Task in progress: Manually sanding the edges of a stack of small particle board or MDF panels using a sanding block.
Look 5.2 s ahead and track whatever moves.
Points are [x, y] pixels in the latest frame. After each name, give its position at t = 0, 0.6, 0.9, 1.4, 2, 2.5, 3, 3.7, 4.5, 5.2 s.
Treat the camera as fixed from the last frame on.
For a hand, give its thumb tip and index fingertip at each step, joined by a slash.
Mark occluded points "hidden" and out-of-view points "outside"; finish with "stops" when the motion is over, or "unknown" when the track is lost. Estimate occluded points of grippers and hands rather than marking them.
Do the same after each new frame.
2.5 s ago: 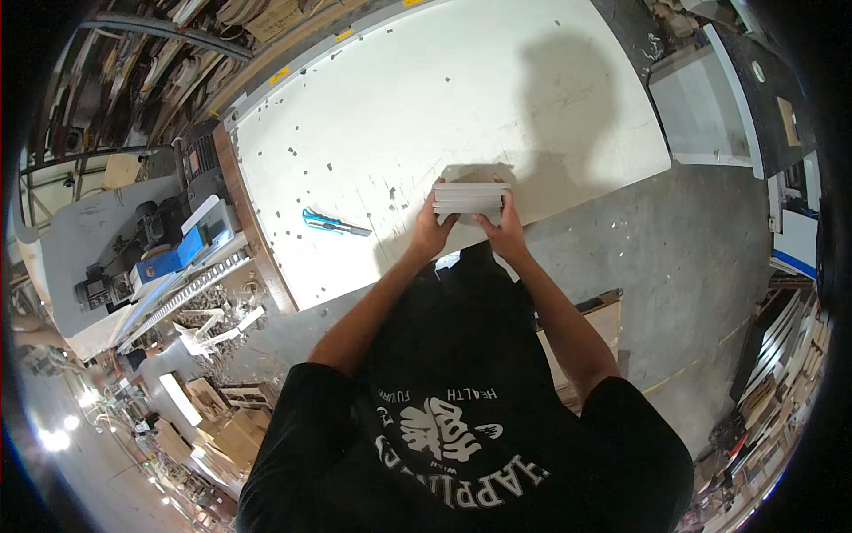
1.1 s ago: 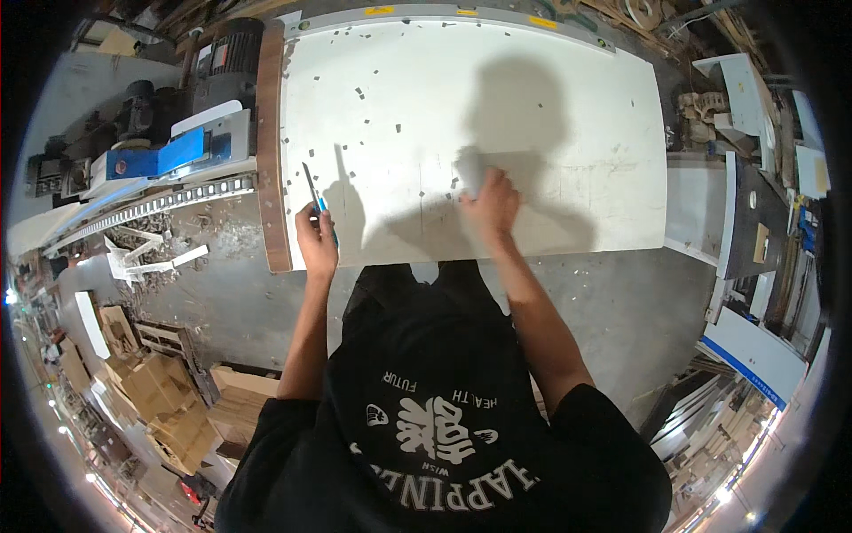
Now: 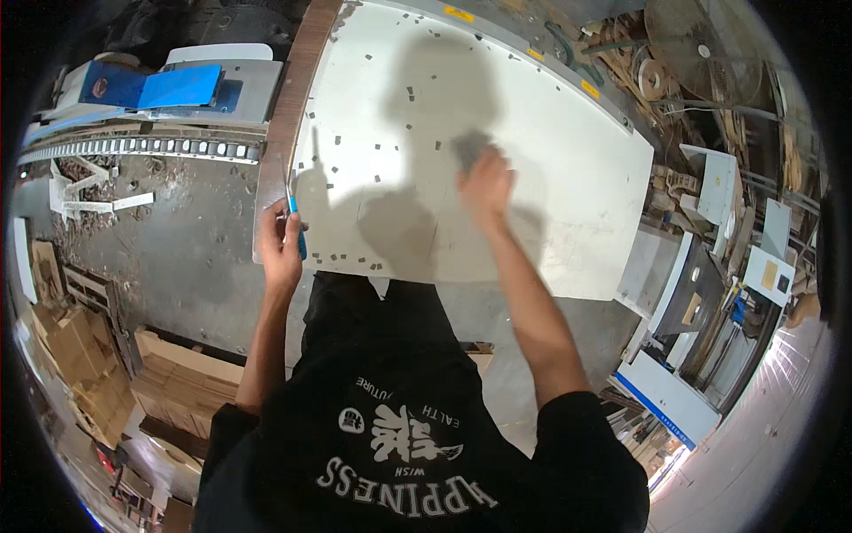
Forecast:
stack of small particle board panels: [473, 152] [479, 61] [401, 85] [321, 302] [365, 202] [375, 278] [453, 218] [483, 216] [448, 270] [442, 264]
blue utility knife: [296, 217] [250, 224] [257, 250] [299, 326] [372, 384] [358, 352] [376, 202] [369, 210] stops
left hand: [291, 215]/[288, 203] [250, 216]/[249, 208] [256, 239]/[255, 232] [287, 311]/[278, 301] [368, 378]/[352, 372] [359, 341]/[342, 337] [376, 198]/[363, 192] [469, 210]/[473, 190] [451, 267]/[425, 263] [450, 267]/[413, 266]
right hand: [461, 175]/[485, 156] [468, 85]/[491, 67] [407, 107]/[417, 80] [332, 307]/[323, 291] [377, 216]/[378, 195] [391, 289]/[382, 263] [463, 231]/[464, 202] [489, 224]/[482, 206] [473, 269]/[448, 272] [460, 259]/[432, 261]

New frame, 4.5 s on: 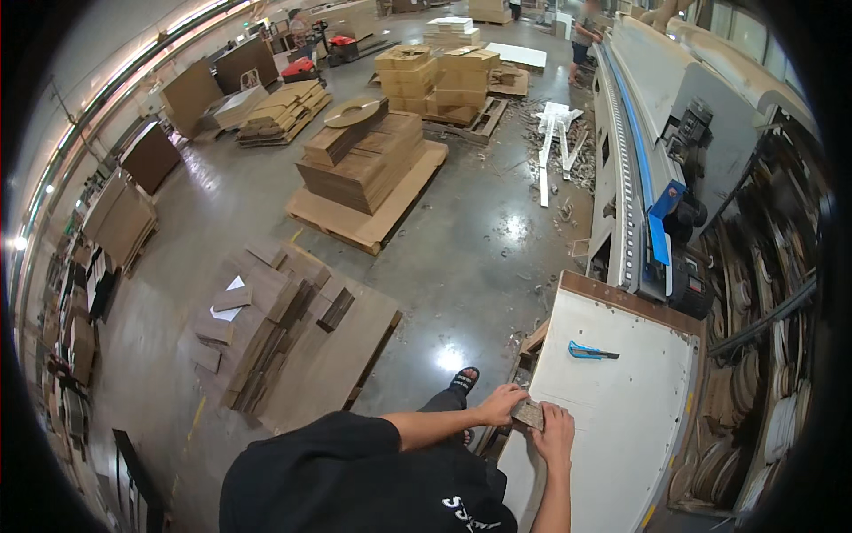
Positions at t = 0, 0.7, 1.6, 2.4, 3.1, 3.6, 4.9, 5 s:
blue utility knife: [591, 352] [591, 352] [591, 352] [591, 352] [588, 354] [524, 379] [514, 414] [513, 414]
left hand: [518, 421]/[531, 398] [527, 417]/[535, 385] [520, 412]/[530, 381] [516, 409]/[533, 386] [580, 359]/[580, 350] [520, 376]/[523, 378] [503, 422]/[510, 403] [503, 422]/[510, 402]
right hand: [535, 431]/[546, 406] [543, 421]/[554, 394] [541, 422]/[568, 402] [528, 414]/[545, 392] [535, 413]/[544, 396] [540, 407]/[542, 397] [533, 407]/[543, 392] [533, 407]/[543, 393]

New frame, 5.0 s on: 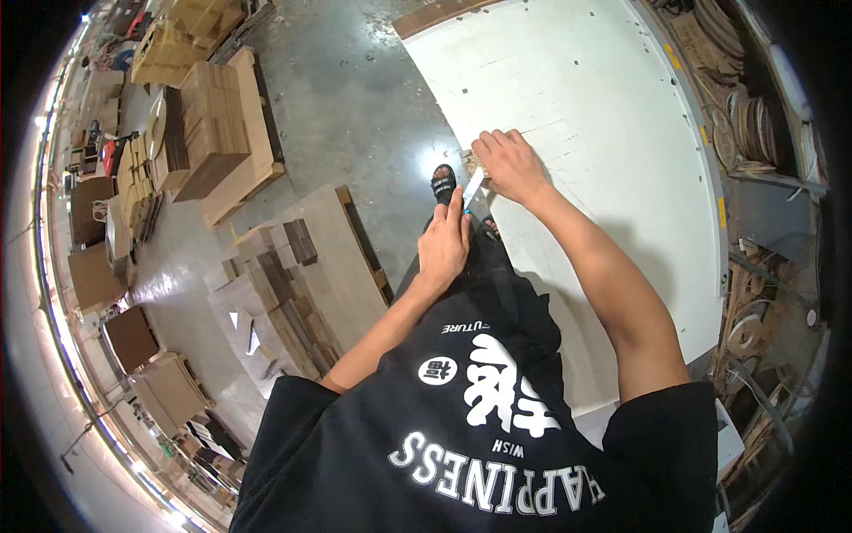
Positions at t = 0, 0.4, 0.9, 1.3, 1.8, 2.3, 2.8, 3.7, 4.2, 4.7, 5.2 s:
stack of small particle board panels: [486, 164] [485, 163] [483, 162] [483, 161] [483, 162] [483, 164] [485, 164] [487, 167] [506, 180] [528, 187] [521, 192]
blue utility knife: [467, 201] [465, 196] [464, 197] [465, 193] [463, 197] [458, 177] [454, 160] [455, 163] [461, 181] [464, 190] [508, 159]
left hand: [467, 217]/[456, 190] [463, 213]/[454, 184] [462, 216]/[455, 189] [464, 211]/[455, 184] [463, 212]/[454, 186] [460, 194]/[451, 168] [457, 180]/[448, 155] [481, 190]/[464, 156] [486, 171]/[476, 181] [457, 158]/[476, 176] [498, 141]/[509, 148]
right hand: [488, 172]/[481, 151] [490, 176]/[480, 150] [488, 177]/[473, 133] [488, 177]/[470, 126] [488, 181]/[468, 122] [488, 181]/[468, 120] [486, 178]/[469, 119] [488, 187]/[474, 129] [508, 239]/[501, 178] [529, 205]/[533, 176] [524, 205]/[530, 180]

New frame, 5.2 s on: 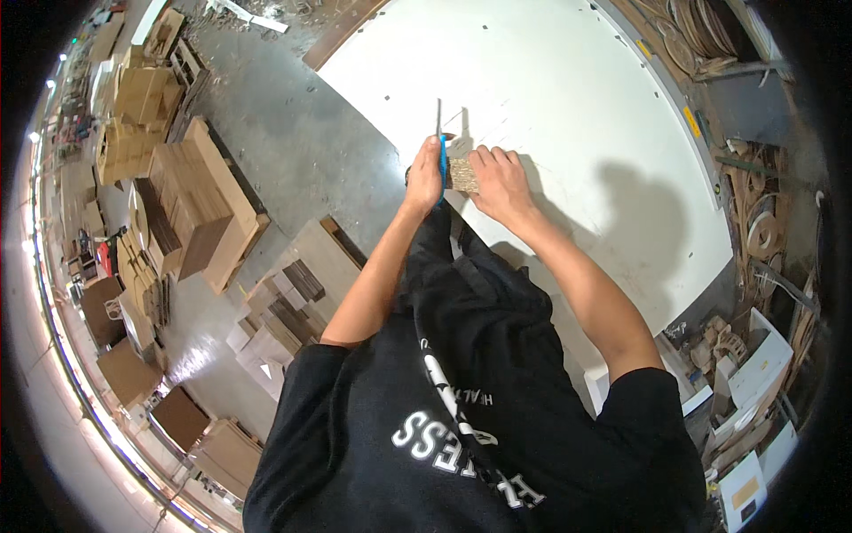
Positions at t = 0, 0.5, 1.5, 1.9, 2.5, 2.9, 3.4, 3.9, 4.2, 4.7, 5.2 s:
stack of small particle board panels: [470, 175] [469, 168] [468, 183] [469, 174] [467, 175] [473, 172] [452, 177] [436, 187] [405, 215] [402, 250] [268, 371]
blue utility knife: [442, 149] [447, 139] [440, 200] [434, 193] [433, 179] [430, 172] [437, 113] [456, 106] stops
left hand: [428, 135]/[445, 137] [451, 142]/[441, 151] [439, 213]/[436, 186] [436, 203]/[435, 177] [434, 190]/[433, 161] [432, 187]/[430, 160] [436, 117]/[432, 106] [388, 215]/[385, 209] [367, 269]/[361, 262] [353, 268]/[345, 254] [301, 313]/[302, 289]
right hand: [478, 186]/[474, 161] [479, 188]/[473, 163] [477, 187]/[474, 160] [476, 184]/[474, 158] [475, 184]/[474, 157] [479, 182]/[475, 155] [474, 186]/[474, 159] [474, 183]/[476, 157] [479, 178]/[480, 154] [459, 190]/[477, 152] [304, 304]/[306, 272]

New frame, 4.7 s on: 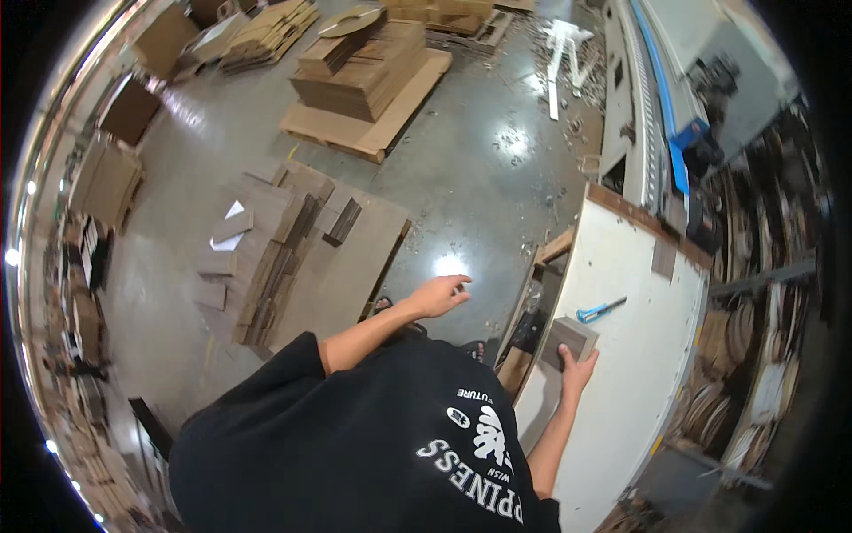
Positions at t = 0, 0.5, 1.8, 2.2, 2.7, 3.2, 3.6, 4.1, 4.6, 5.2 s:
stack of small particle board panels: [568, 345] [401, 257] [315, 253] [321, 245] stops
left hand: [466, 295]/[465, 280] [414, 264]/[418, 251] [325, 266]/[327, 278] [328, 256]/[329, 271] [330, 253]/[334, 267] [333, 260]/[330, 266] [329, 259]/[324, 264] [364, 297]/[367, 302] [341, 284]/[346, 285] [329, 295]/[331, 309]
right hand: [562, 346]/[585, 342] [425, 264]/[441, 251] [322, 256]/[328, 256] [316, 257]/[321, 260] [310, 250]/[313, 257] [306, 249]/[310, 255] [306, 249]/[309, 253] [307, 243]/[309, 248] [358, 211]/[366, 212] [421, 309]/[433, 319]

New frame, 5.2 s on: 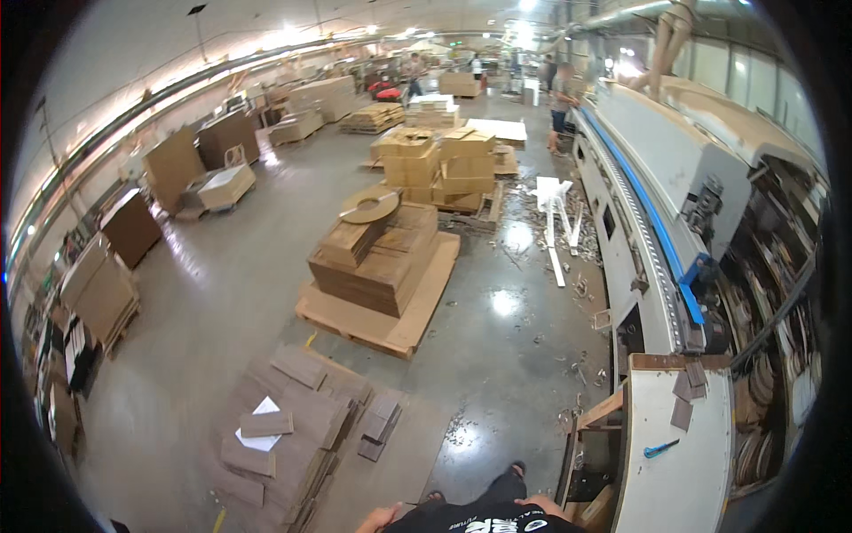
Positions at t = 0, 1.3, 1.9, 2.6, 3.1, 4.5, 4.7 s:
small grey wood-grain panel: hidden hidden hidden [706, 344] [706, 344] [700, 380] [697, 408]
left hand: [397, 502]/[399, 513] [579, 397]/[575, 398] [580, 390]/[579, 395] [585, 416]/[574, 423] [628, 416]/[623, 414] [681, 383]/[707, 388] [673, 406]/[700, 420]
right hand: [515, 504]/[523, 508] [594, 495]/[585, 500] [576, 507]/[569, 498] [580, 530]/[566, 529] [591, 523]/[581, 511] [585, 486]/[572, 484] [590, 485]/[570, 487]

